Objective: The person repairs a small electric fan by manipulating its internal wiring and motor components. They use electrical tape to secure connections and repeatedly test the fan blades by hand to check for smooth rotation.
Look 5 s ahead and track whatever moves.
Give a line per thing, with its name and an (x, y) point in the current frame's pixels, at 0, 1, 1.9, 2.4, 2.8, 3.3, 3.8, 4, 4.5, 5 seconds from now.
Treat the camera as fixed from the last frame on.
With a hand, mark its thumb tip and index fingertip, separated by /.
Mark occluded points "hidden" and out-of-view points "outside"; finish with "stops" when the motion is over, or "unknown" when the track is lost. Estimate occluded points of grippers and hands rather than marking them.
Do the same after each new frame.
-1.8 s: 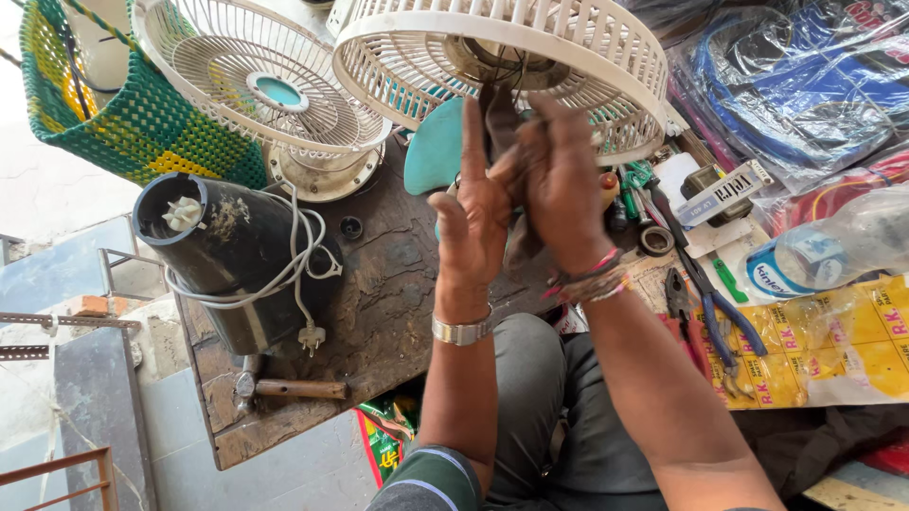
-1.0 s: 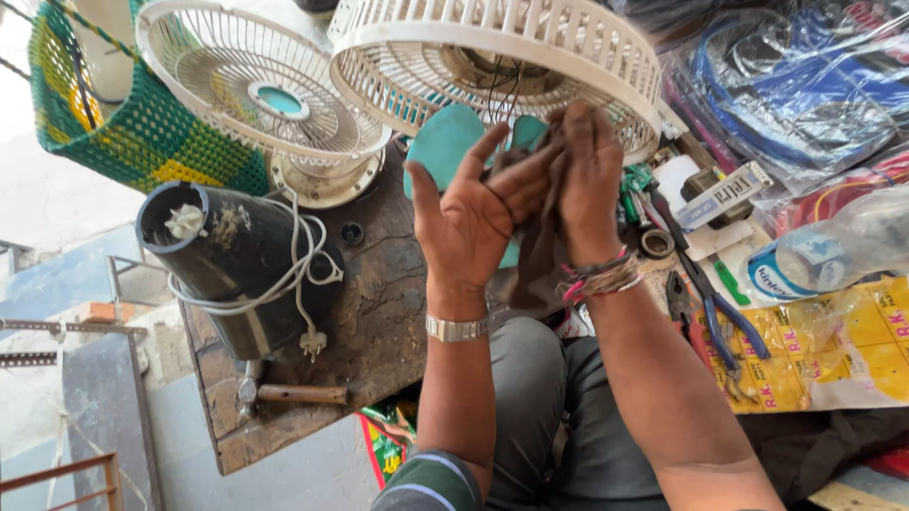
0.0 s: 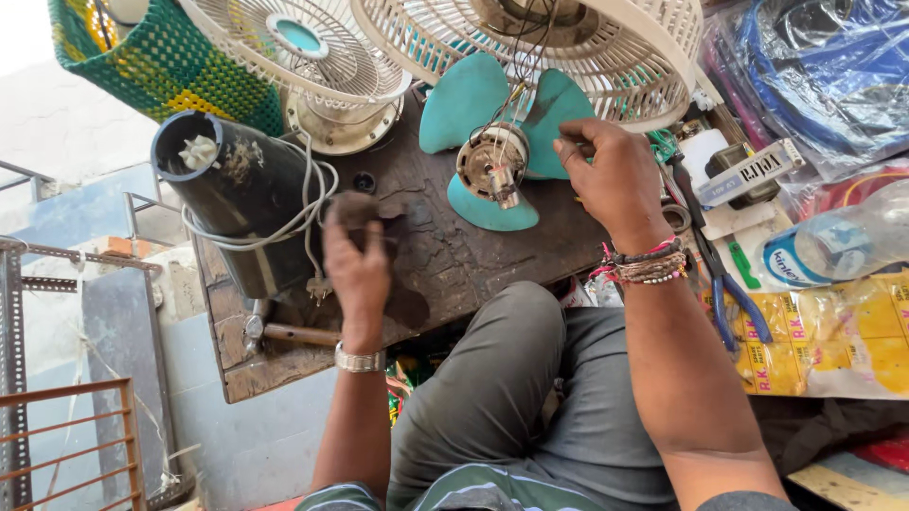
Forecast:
dark brown cloth rag: (362, 220) (403, 222) (403, 222) (443, 236) (495, 220) (515, 212) (507, 217) (510, 214) (533, 218) (533, 218)
fan motor with teal blades: (494, 153) (497, 146) (521, 140) (517, 132) (517, 124) (499, 123) (485, 129) (483, 126) (485, 128) (495, 131)
left hand: (385, 222)/(336, 195) (528, 172)/(427, 120) (358, 117)/(294, 75) (446, 244)/(437, 210) (471, 183)/(466, 177) (455, 163)/(478, 152) (450, 170)/(442, 168) (466, 174)/(438, 156) (499, 157)/(445, 138) (469, 141)/(462, 141)
right hand: (558, 147)/(566, 135) (553, 153)/(563, 135) (506, 143)/(562, 78) (535, 117)/(549, 93) (529, 108)/(536, 85) (515, 119)/(521, 97) (528, 146)/(542, 119) (533, 145)/(544, 119) (546, 128)/(551, 114) (552, 123)/(564, 98)

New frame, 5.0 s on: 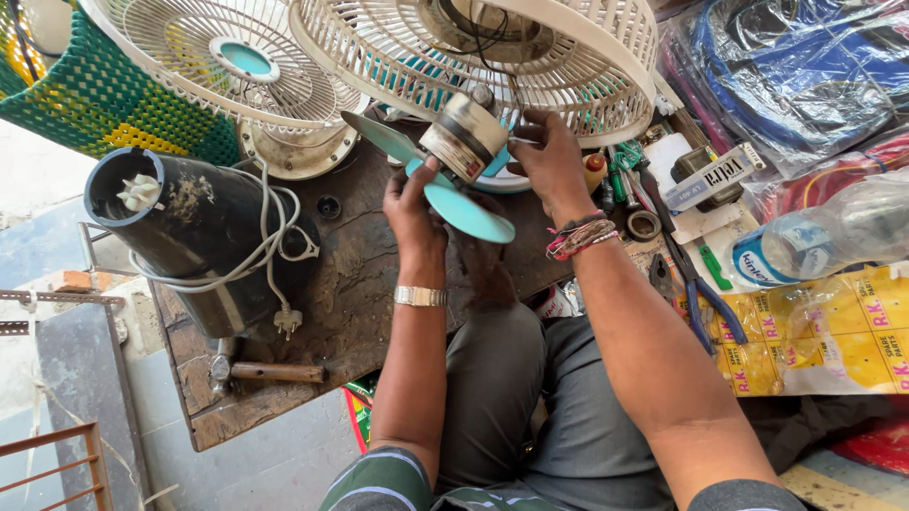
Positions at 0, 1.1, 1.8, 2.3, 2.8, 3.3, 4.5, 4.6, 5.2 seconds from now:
dark brown cloth rag: (483, 267) (483, 267) (551, 243) (480, 278) (447, 277) (436, 246) (425, 259) stops
roll of black electrical tape: (642, 224) (642, 224) (642, 224) (642, 224) (642, 224) (640, 222) (441, 247) (443, 247) (451, 258)
left hand: (428, 165)/(422, 163) (403, 167)/(378, 168) (531, 294)/(538, 245) (460, 267)/(455, 232) (436, 262)/(438, 249) (437, 272)/(451, 226) (450, 254)/(421, 214) (451, 255)/(430, 216) (416, 262)/(447, 262)
right hand: (512, 143)/(522, 115) (518, 143)/(519, 138) (575, 243)/(585, 222) (519, 265)/(515, 250) (466, 294)/(439, 260) (633, 243)/(646, 248) (463, 234)/(467, 245) (463, 235)/(469, 245) (477, 238)/(478, 242)

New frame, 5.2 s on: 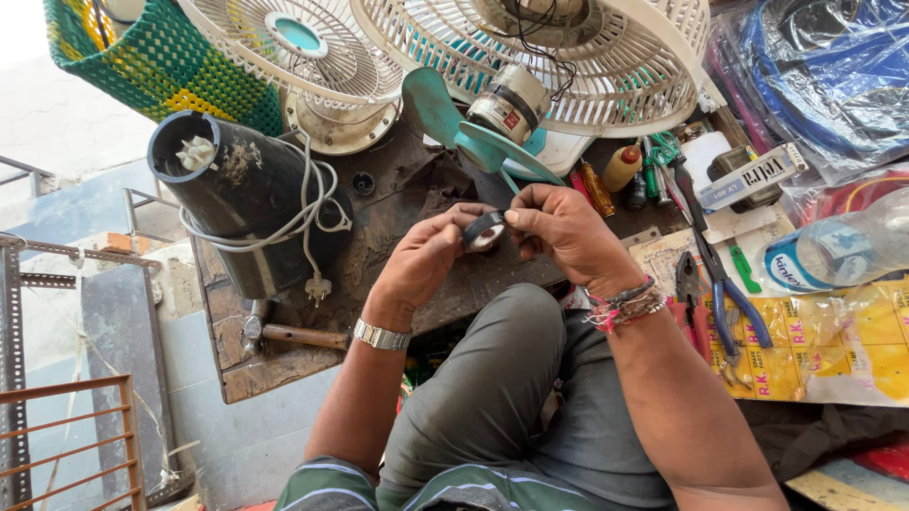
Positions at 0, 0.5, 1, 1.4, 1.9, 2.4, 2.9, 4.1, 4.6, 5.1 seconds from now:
roll of black electrical tape: (484, 231) (451, 212) (424, 186) hidden hidden hidden hidden (409, 272) stops
strip of black electrical tape: hidden (497, 215) (491, 196) (476, 204) (497, 236) (527, 280) (608, 133) (604, 133) (588, 115) (594, 37)
thin black motor wires: (543, 51) (543, 51) (543, 51) (543, 51) (543, 51) (543, 51) (543, 51) (555, 66) (536, 57) (534, 50)
left hand: (454, 230)/(482, 233) (468, 218)/(448, 213) (449, 194)/(439, 172) (440, 201)/(432, 195) (484, 256)/(479, 247) (501, 263)/(499, 272) (455, 226)/(448, 191) (542, 54)/(544, 47) (535, 36)/(531, 27) (538, 36)/(530, 30)
right hand: (512, 213)/(512, 218) (523, 214)/(522, 220) (537, 199)/(541, 205) (513, 213)/(506, 218) (482, 257)/(484, 213) (536, 266)/(532, 278) (582, 171)/(595, 143) (595, 156)/(614, 120) (584, 142)/(601, 97) (566, 83)/(609, 23)

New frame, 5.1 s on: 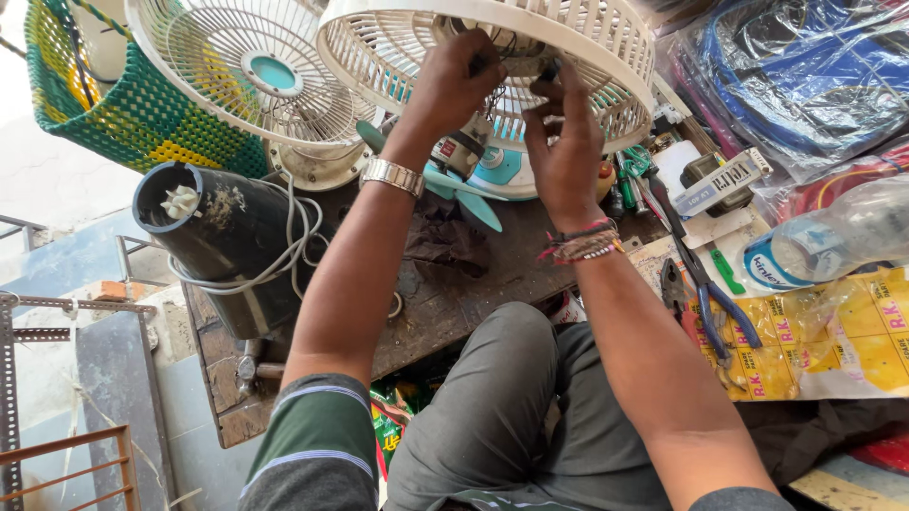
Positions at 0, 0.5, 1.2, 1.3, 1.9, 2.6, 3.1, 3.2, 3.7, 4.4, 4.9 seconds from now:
strip of black electrical tape: (550, 68) (520, 63) (532, 71) (532, 70) (546, 85) (523, 106) (523, 109) (522, 109) (522, 122) (521, 143) (533, 104)
thin black motor wires: (497, 82) (500, 67) (511, 72) (511, 70) (511, 85) (516, 94) (517, 98) stops
left hand: (499, 70)/(491, 64) (495, 64)/(483, 56) (502, 58)/(493, 55) (502, 59)/(494, 57) (499, 61)/(489, 57) (510, 94)/(523, 86) (509, 97)/(518, 91) stops
right hand: (529, 112)/(561, 55) (510, 108)/(539, 48) (505, 99)/(551, 55) (498, 98)/(549, 55) (516, 97)/(561, 74) (536, 102)/(548, 98) (533, 105)/(548, 106) (533, 107)/(547, 108) (523, 170)/(533, 136) (521, 167)/(527, 123) (535, 108)/(551, 83)

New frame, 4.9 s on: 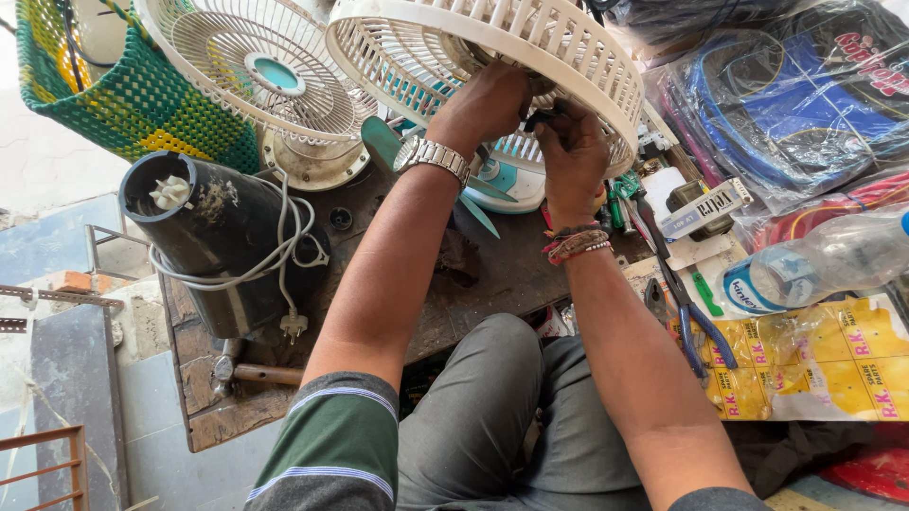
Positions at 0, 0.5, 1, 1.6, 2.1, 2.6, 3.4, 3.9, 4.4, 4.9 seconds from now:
strip of black electrical tape: (537, 121) (540, 123) (538, 120) (532, 122) (525, 124) (527, 126) (528, 139) (533, 122) (524, 129) (531, 130)
right hand: (539, 125)/(556, 103) (533, 130)/(552, 108) (525, 123)/(550, 106) (556, 117)/(557, 119) (537, 162)/(540, 164) (529, 132)/(532, 127) (541, 140)/(539, 125) (542, 120)/(540, 127) (530, 133)/(531, 132) (541, 141)/(542, 124)

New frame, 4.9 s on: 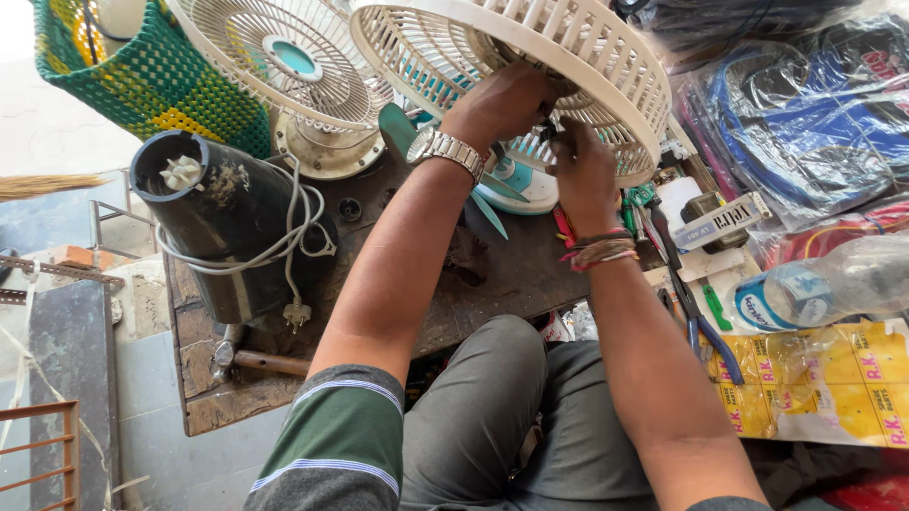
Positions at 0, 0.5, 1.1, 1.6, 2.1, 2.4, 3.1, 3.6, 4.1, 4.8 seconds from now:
thin black motor wires: (547, 122) (543, 114) (543, 117) (541, 118) (541, 117) (545, 117) (545, 121) (541, 121) (536, 105) (527, 96)
left hand: (539, 109)/(547, 108) (533, 112)/(548, 108) (535, 106)/(552, 99) (529, 115)/(540, 114) (529, 114)/(542, 112) (529, 114)/(539, 109) (536, 106)/(554, 90) (536, 104)/(552, 91) (514, 75)/(533, 57) (394, 333)/(388, 311)
right hand: (560, 144)/(562, 127) (554, 121)/(556, 116) (545, 129)/(549, 121) (550, 129)/(551, 119) (551, 129)/(552, 120) (550, 118)/(557, 120) (541, 131)/(546, 130) (549, 127)/(547, 129) (553, 123)/(547, 128) (560, 217)/(568, 205)

